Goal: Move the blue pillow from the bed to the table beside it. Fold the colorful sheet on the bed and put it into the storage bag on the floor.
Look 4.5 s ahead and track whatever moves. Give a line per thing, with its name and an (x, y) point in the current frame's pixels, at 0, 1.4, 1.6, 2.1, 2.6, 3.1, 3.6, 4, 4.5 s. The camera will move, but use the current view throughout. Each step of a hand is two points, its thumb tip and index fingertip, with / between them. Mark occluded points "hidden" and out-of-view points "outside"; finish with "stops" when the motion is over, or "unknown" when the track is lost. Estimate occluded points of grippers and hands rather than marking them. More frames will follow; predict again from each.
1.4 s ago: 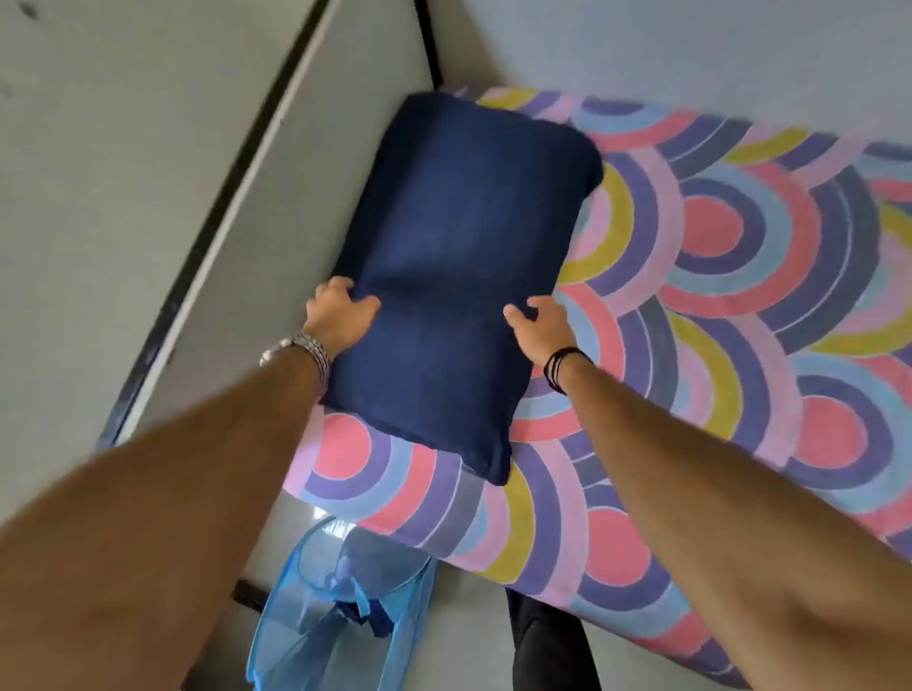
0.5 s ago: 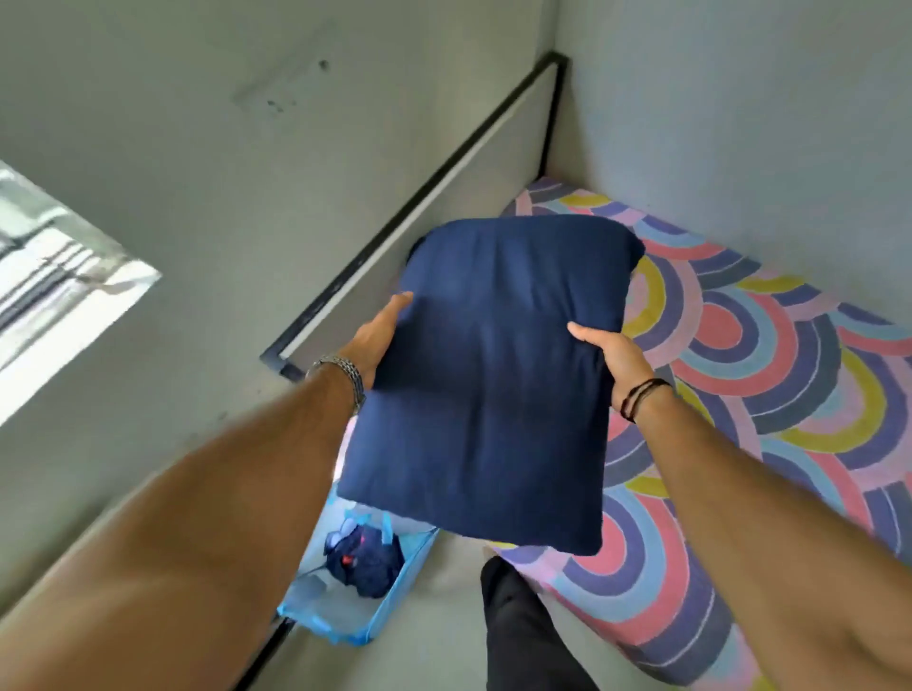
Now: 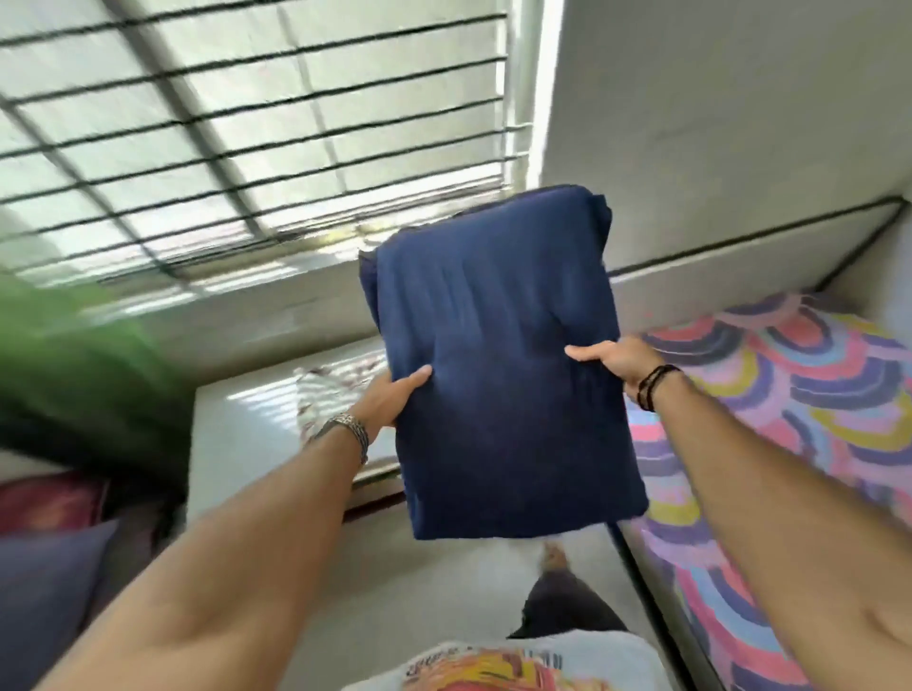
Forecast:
navy blue pillow: (502, 363) (272, 413) (272, 413) (272, 413) (272, 413) (272, 413) (272, 413) (272, 413) hidden
colorful arc-patterned sheet: (784, 427) (784, 427) (784, 427) (784, 427) (784, 427) (755, 415) (808, 393) outside outside
left hand: (434, 367)/(423, 373) (230, 388)/(234, 390) (249, 379)/(255, 380) (477, 367)/(475, 370) (605, 363)/(594, 370) (586, 371)/(579, 371) (637, 354)/(647, 359) (791, 385)/(763, 380) outside
right hand: (563, 358)/(569, 346) (267, 387)/(289, 367) (296, 379)/(309, 365) (543, 388)/(550, 386) (659, 378)/(657, 380) (645, 382)/(644, 372) (675, 380)/(678, 345) (791, 382)/(787, 383) outside

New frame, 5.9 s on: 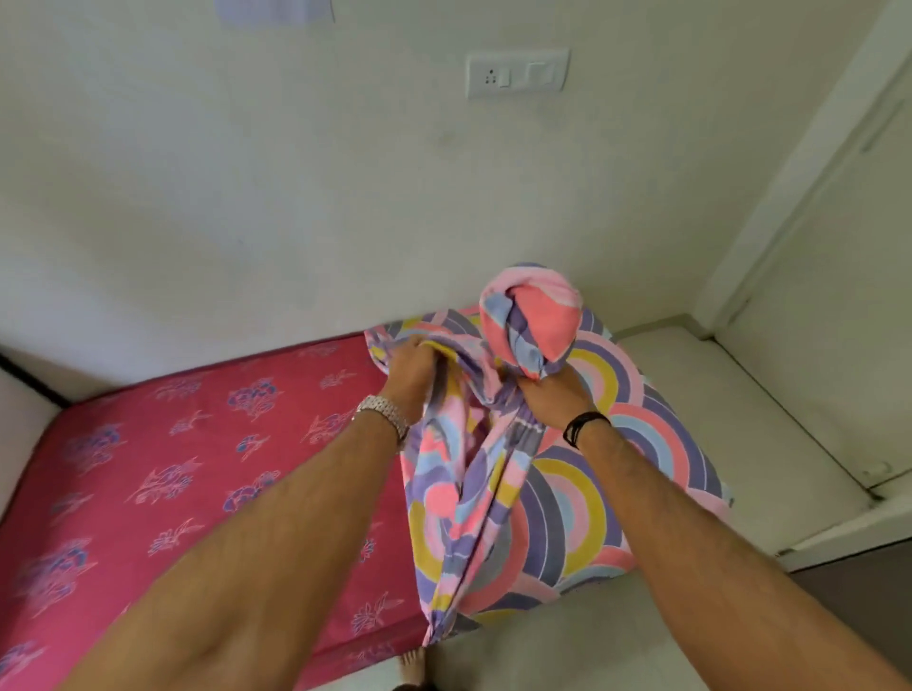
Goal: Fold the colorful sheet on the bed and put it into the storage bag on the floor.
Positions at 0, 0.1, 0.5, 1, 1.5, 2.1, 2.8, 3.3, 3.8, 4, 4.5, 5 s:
colorful arc-patterned sheet: (520, 456) (520, 448) (521, 441) (514, 438) (486, 428) (513, 416) (503, 397) (539, 411) (548, 433) (564, 443) (561, 450) (570, 485)
left hand: (436, 359)/(459, 358) (478, 319)/(498, 311) (512, 334)/(498, 303) (483, 330)/(488, 319) (441, 234)/(461, 240) (533, 247)/(526, 245) (526, 251)/(493, 234) (567, 249)/(563, 242) (584, 295)/(574, 289) (640, 310)/(632, 297) (612, 297)/(619, 299) (648, 391)/(636, 384)
right hand: (517, 375)/(513, 381) (487, 387)/(493, 393) (498, 329)/(500, 320) (468, 296)/(465, 286) (470, 309)/(466, 317) (523, 219)/(513, 214) (567, 213)/(548, 221) (594, 261)/(570, 240) (622, 296)/(617, 301) (612, 294)/(618, 285) (637, 365)/(630, 359) (645, 373)/(650, 366)

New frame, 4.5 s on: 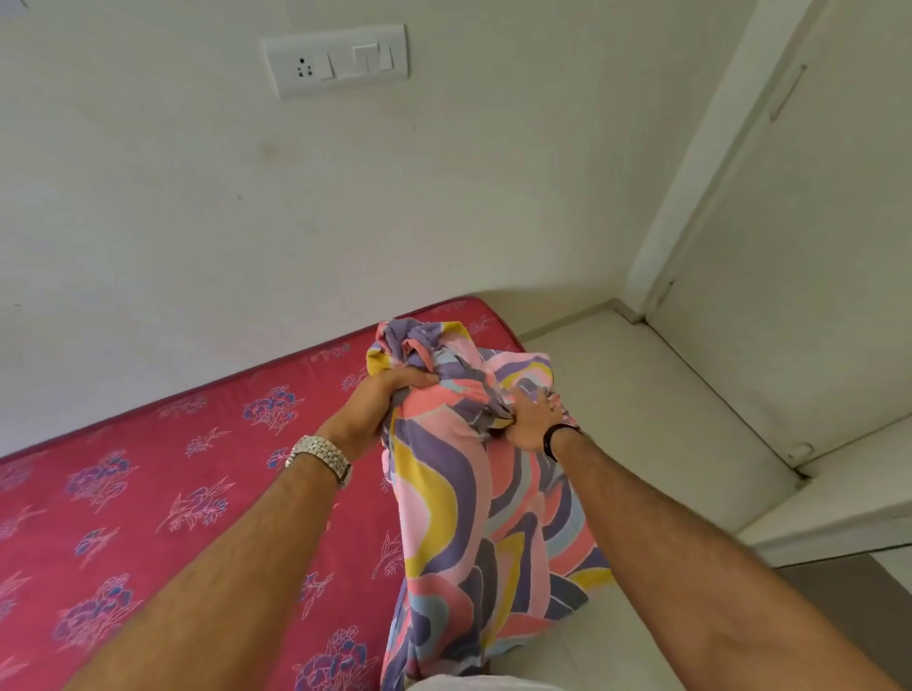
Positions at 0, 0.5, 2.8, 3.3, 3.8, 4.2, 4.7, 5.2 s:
colorful arc-patterned sheet: (470, 492) (478, 545) outside outside outside outside outside outside
left hand: (438, 384)/(450, 382) (487, 508)/(483, 486) unknown
right hand: (504, 436)/(501, 423) (493, 473)/(498, 462) outside unknown

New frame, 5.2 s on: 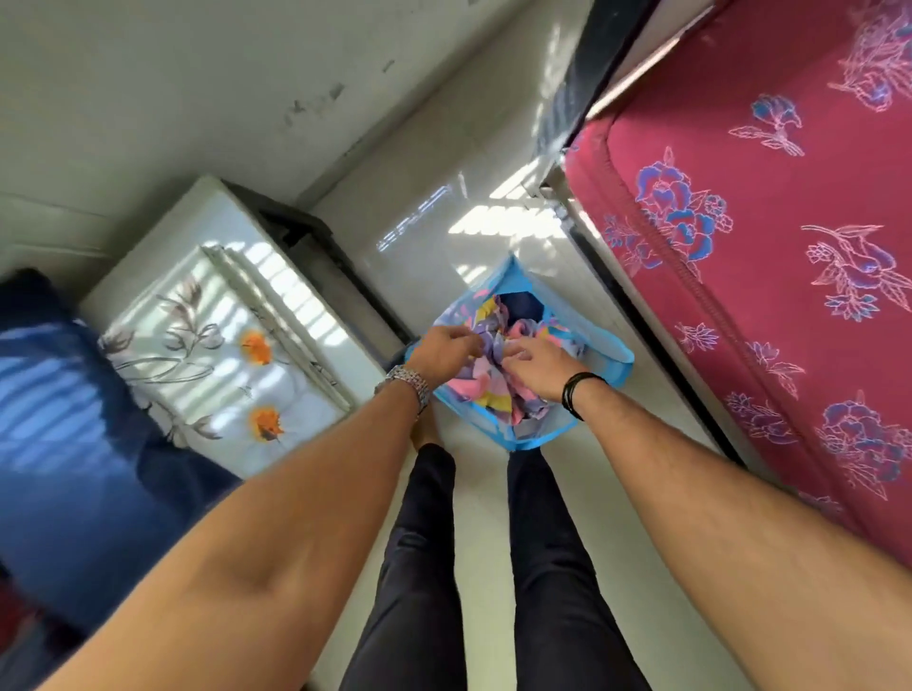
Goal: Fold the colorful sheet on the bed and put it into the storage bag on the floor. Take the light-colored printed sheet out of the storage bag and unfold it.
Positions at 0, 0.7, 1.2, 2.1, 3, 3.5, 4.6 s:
colorful arc-patterned sheet: (494, 368) (535, 352) (535, 352) (535, 352) hidden hidden hidden
cream floral printed sheet: (221, 363) (186, 361) (532, 447) hidden hidden hidden hidden
left hand: (475, 346)/(481, 352) (281, 386)/(281, 382) (494, 556)/(513, 485) unknown
right hand: (514, 366)/(508, 379) (406, 410)/(405, 417) (721, 320)/(589, 357) outside unknown

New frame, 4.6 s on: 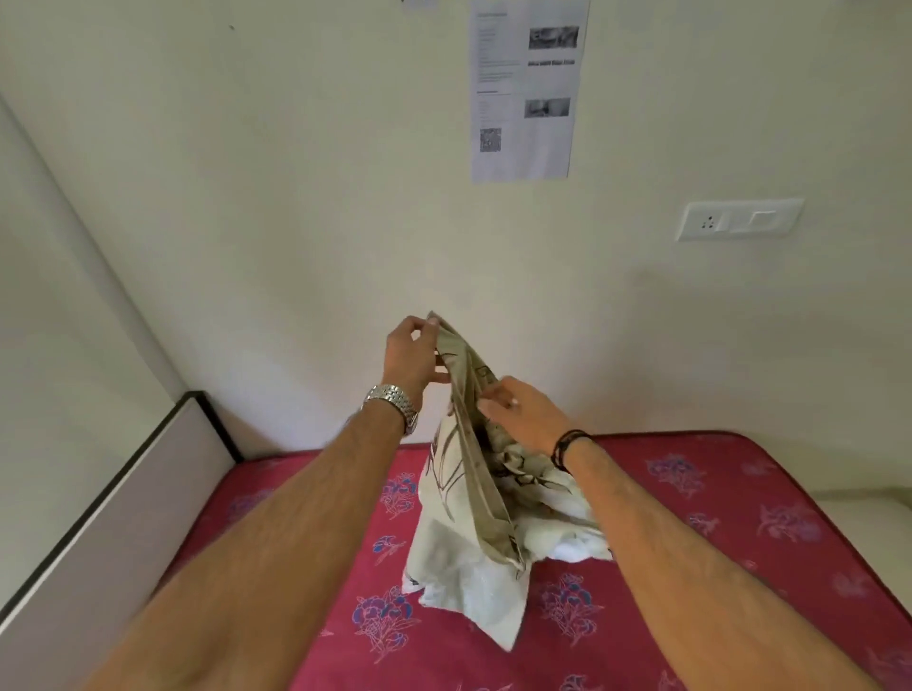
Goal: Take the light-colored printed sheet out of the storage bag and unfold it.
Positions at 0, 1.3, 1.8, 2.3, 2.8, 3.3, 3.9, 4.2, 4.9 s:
cream floral printed sheet: (482, 506) (452, 541) (456, 539) (441, 529) (373, 352) (294, 154) (379, 293) (334, 435) (330, 545)
left hand: (434, 321)/(438, 336) (439, 466)/(437, 464) (384, 472)/(390, 479) (347, 473)/(360, 466) (261, 121)/(277, 129) outside (182, 20)/(183, 31) (302, 197)/(309, 199) (337, 322)/(333, 309)
right hand: (480, 407)/(485, 404) (446, 443)/(444, 447) (476, 440)/(476, 451) (501, 439)/(499, 446) (474, 162)/(469, 165) outside (382, 113)/(386, 84) (264, 260)/(287, 270) (331, 349)/(332, 358)

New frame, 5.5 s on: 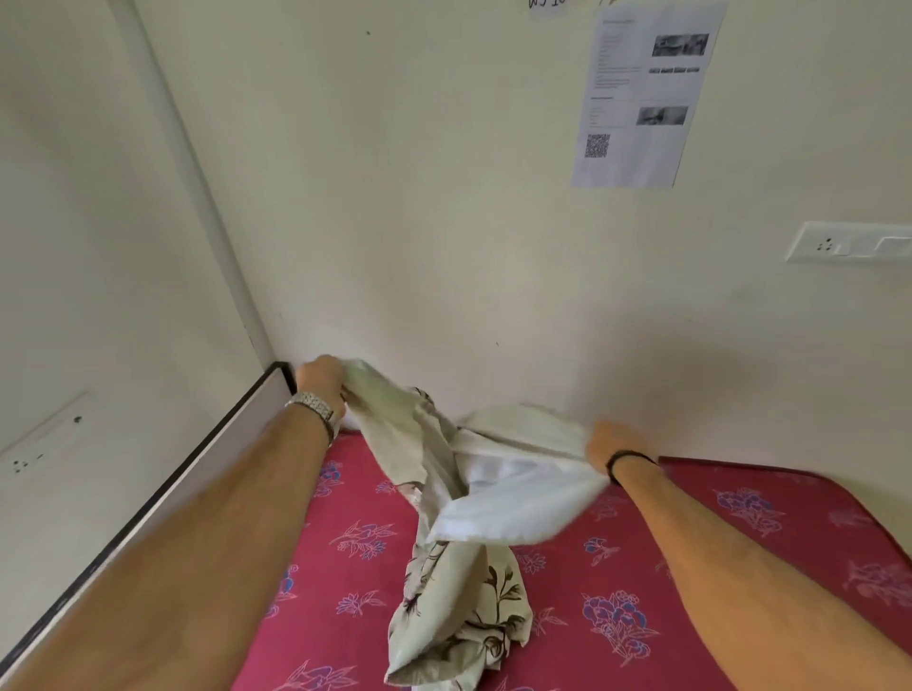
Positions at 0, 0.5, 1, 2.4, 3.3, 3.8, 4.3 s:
cream floral printed sheet: (463, 520) (467, 549) (477, 508) (474, 421) (458, 142) (440, 146) (422, 287)
left hand: (365, 369)/(354, 367) (491, 357)/(497, 362) (442, 417)/(432, 392) (357, 188)/(377, 161) outside outside (338, 81)/(317, 40)
right hand: (598, 436)/(598, 438) (470, 424)/(467, 421) (499, 314)/(493, 334) (588, 323)/(579, 326) outside outside outside/(527, 10)

